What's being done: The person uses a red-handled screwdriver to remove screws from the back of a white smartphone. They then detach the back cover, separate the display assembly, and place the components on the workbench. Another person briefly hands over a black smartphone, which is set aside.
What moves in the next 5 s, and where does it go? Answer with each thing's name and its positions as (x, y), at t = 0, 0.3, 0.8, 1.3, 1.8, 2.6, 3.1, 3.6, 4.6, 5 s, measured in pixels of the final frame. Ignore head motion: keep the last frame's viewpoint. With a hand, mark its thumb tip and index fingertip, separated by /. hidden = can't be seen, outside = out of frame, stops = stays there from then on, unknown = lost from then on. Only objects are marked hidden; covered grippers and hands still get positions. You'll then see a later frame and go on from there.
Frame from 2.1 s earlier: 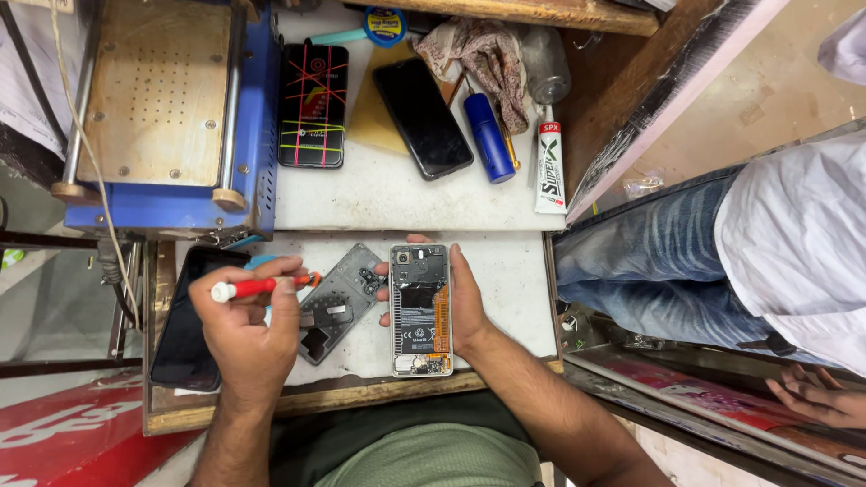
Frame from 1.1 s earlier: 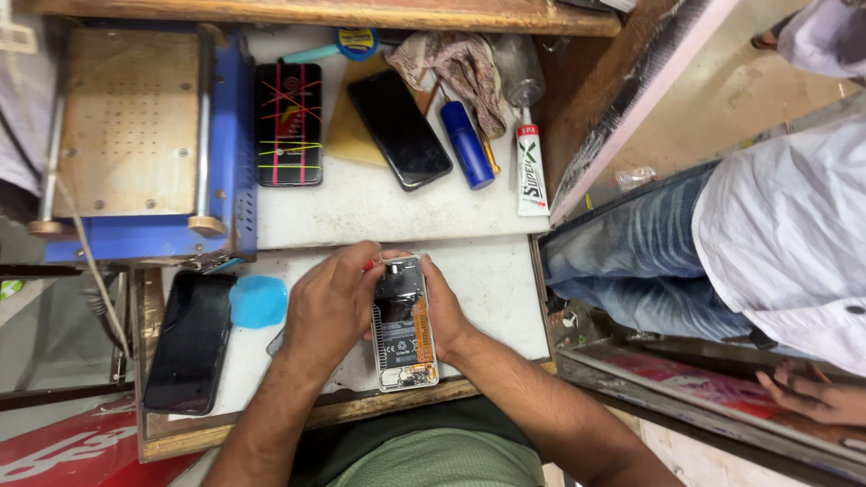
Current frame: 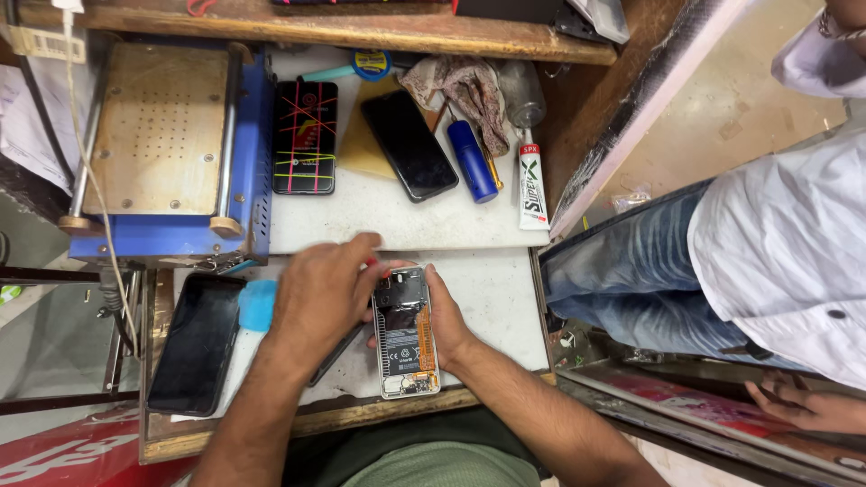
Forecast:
red-handled screwdriver: (372, 262) (370, 258) (369, 266) (309, 279) (301, 289) (350, 273) (354, 271) (354, 274) (343, 272) (307, 279)
left hand: (381, 269)/(374, 244) (391, 260)/(369, 244) (384, 268)/(363, 238) (319, 288)/(274, 237) (312, 290)/(308, 285) (367, 280)/(350, 249) (364, 279)/(351, 264) (355, 281)/(356, 253) (355, 281)/(333, 229) (322, 287)/(297, 249)

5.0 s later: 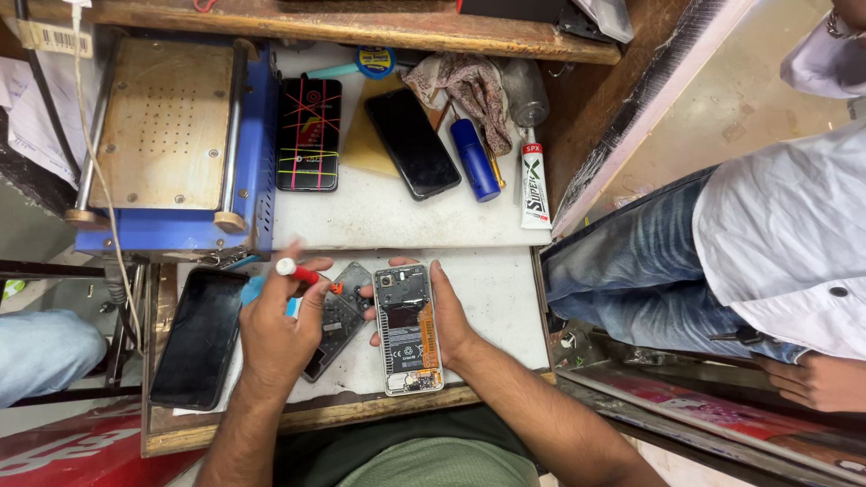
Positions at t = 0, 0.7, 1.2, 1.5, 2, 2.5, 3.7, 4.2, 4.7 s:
red-handled screwdriver: (309, 276) (301, 285) (379, 260) (382, 260) (410, 271) (399, 268) hidden (324, 275) (313, 286)
left hand: (323, 284)/(299, 246) (317, 291)/(309, 285) (400, 270)/(369, 232) (402, 265)/(374, 228) (415, 274)/(417, 248) (413, 268)/(397, 248) (411, 264)/(398, 243) (338, 284)/(302, 237) (331, 294)/(323, 284)

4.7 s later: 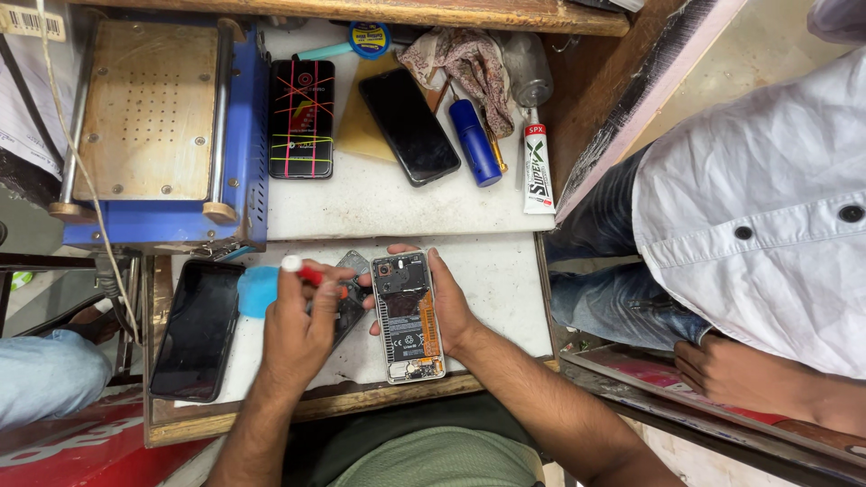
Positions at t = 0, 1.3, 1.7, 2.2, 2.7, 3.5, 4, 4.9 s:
red-handled screwdriver: (313, 276) (417, 251) (411, 249) (405, 247) (400, 245) (402, 248) (315, 271) (286, 273)
left hand: (331, 284)/(322, 274) (409, 262)/(416, 226) (413, 272)/(433, 245) (427, 253)/(408, 244) (409, 256)/(396, 224) (414, 253)/(407, 220) (326, 282)/(270, 228) (287, 295)/(272, 277)
right hand: (434, 249)/(387, 251) (430, 248)/(388, 264) (435, 252)/(386, 266) (431, 249)/(379, 277) (423, 248)/(371, 279) (429, 254)/(381, 272) (432, 247)/(386, 252) (439, 249)/(392, 250)

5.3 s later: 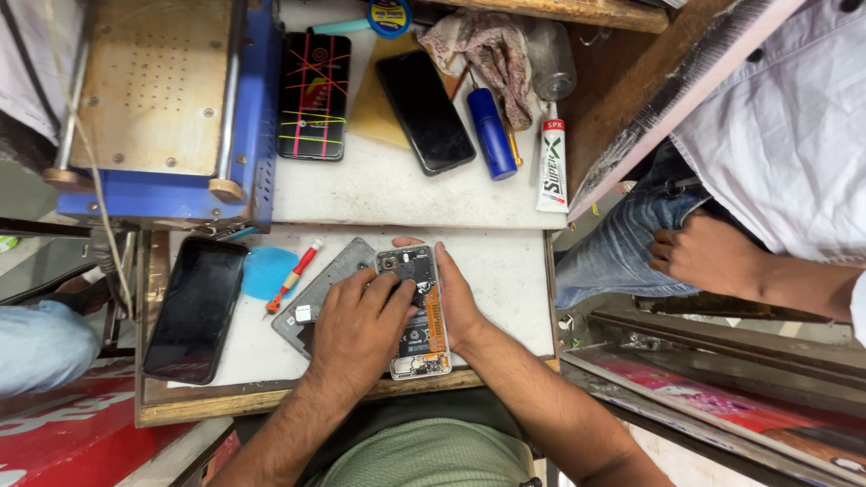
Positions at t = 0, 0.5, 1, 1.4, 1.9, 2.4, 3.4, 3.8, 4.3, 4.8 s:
white smartphone body: (417, 313) (414, 313) (411, 313) (410, 314) (416, 314) (415, 312) (457, 272) (465, 272) (455, 288) (452, 271)
black motherboard cover plate: (409, 268) (408, 270) (314, 273) (310, 292) stops
left hand: (413, 316)/(409, 284) (397, 291)/(399, 277) (292, 267)/(290, 260) (385, 300)/(382, 289) (418, 299)/(419, 285) (416, 294)/(413, 282) (429, 364)/(432, 336) (429, 362)/(432, 331) (428, 345)/(424, 339) (430, 351)/(421, 328)
right hand: (440, 243)/(394, 243) (434, 246)/(390, 249) (438, 242)/(389, 242) (436, 243)/(389, 243) (435, 244)/(388, 244) (433, 245)/(390, 246) (526, 253)/(487, 211) (536, 283)/(503, 225) (512, 312)/(483, 251) (527, 244)/(489, 204)

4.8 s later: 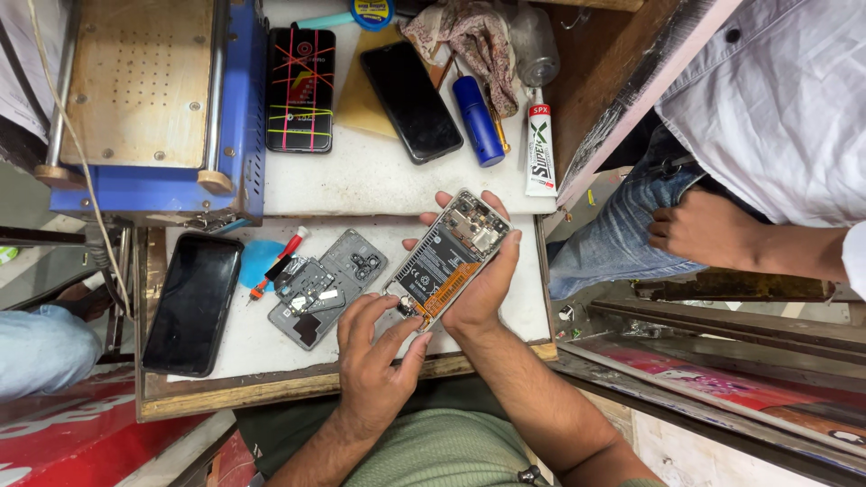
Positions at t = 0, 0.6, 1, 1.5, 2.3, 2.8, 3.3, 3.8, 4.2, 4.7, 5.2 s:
white smartphone body: (445, 260) (403, 268) (393, 289) (430, 287) (432, 279) (433, 276) (420, 275) (409, 276) (419, 271) (416, 263) (405, 262)
copper-backed display panel: hidden hidden (392, 288) (426, 286) (395, 268) (401, 265) (393, 262) (379, 256) (391, 267) (399, 263) (386, 259)
left hand: (427, 339)/(417, 317) (414, 314)/(389, 261) (334, 300)/(411, 295) (426, 331)/(387, 261) (402, 302)/(415, 287) (410, 292)/(410, 265) (402, 294)/(385, 245) (382, 292)/(378, 244) (398, 288)/(384, 244) (418, 304)/(376, 234) (411, 303)/(365, 233)
right hand: (518, 229)/(480, 192) (437, 214)/(413, 195) (467, 219)/(410, 187) (417, 241)/(402, 207) (421, 233)/(410, 195) (429, 238)/(420, 189) (398, 242)/(410, 186) (387, 246)/(397, 187) (422, 249)/(426, 181) (412, 251)/(434, 172) (402, 280)/(413, 198)

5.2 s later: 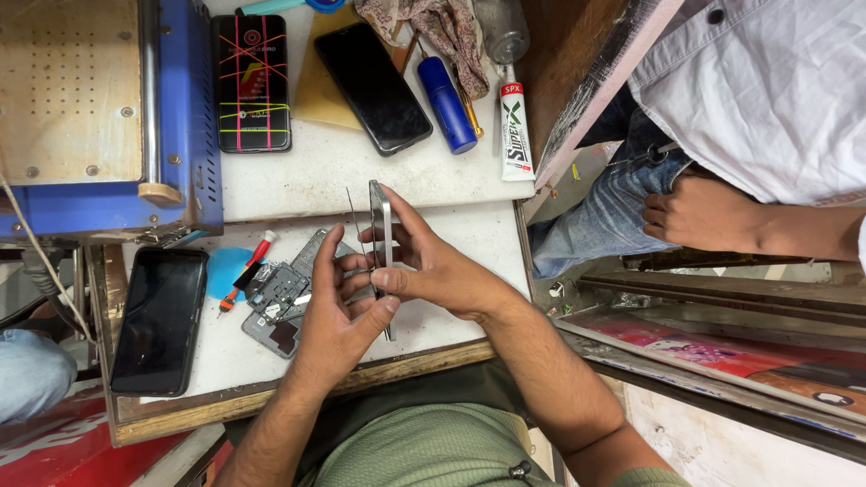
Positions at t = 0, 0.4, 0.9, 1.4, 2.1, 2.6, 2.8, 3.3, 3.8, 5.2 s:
white smartphone body: (383, 260) (387, 258) (397, 257) (397, 259) (431, 240) (434, 265) (430, 269) (435, 267) (449, 259) (448, 258)
copper-backed display panel: (364, 257) (362, 261) (360, 263) (361, 256) (324, 260) (310, 273) (335, 260) (254, 293) outside outside
left hand: (393, 300)/(340, 231) (388, 302)/(354, 232) (385, 303)/(350, 233) (386, 288)/(347, 227) (343, 298)/(306, 236) (247, 294)/(337, 256) (329, 300)/(350, 245) (231, 367)/(289, 263) outside outside
right hand: (380, 280)/(387, 191) (387, 268)/(393, 192) (406, 263)/(392, 206) (407, 280)/(391, 202) (480, 201)/(403, 199) (474, 231)/(412, 224) (466, 234)/(407, 230) (467, 233)/(413, 228) (477, 222)/(426, 218) (477, 225)/(427, 220)

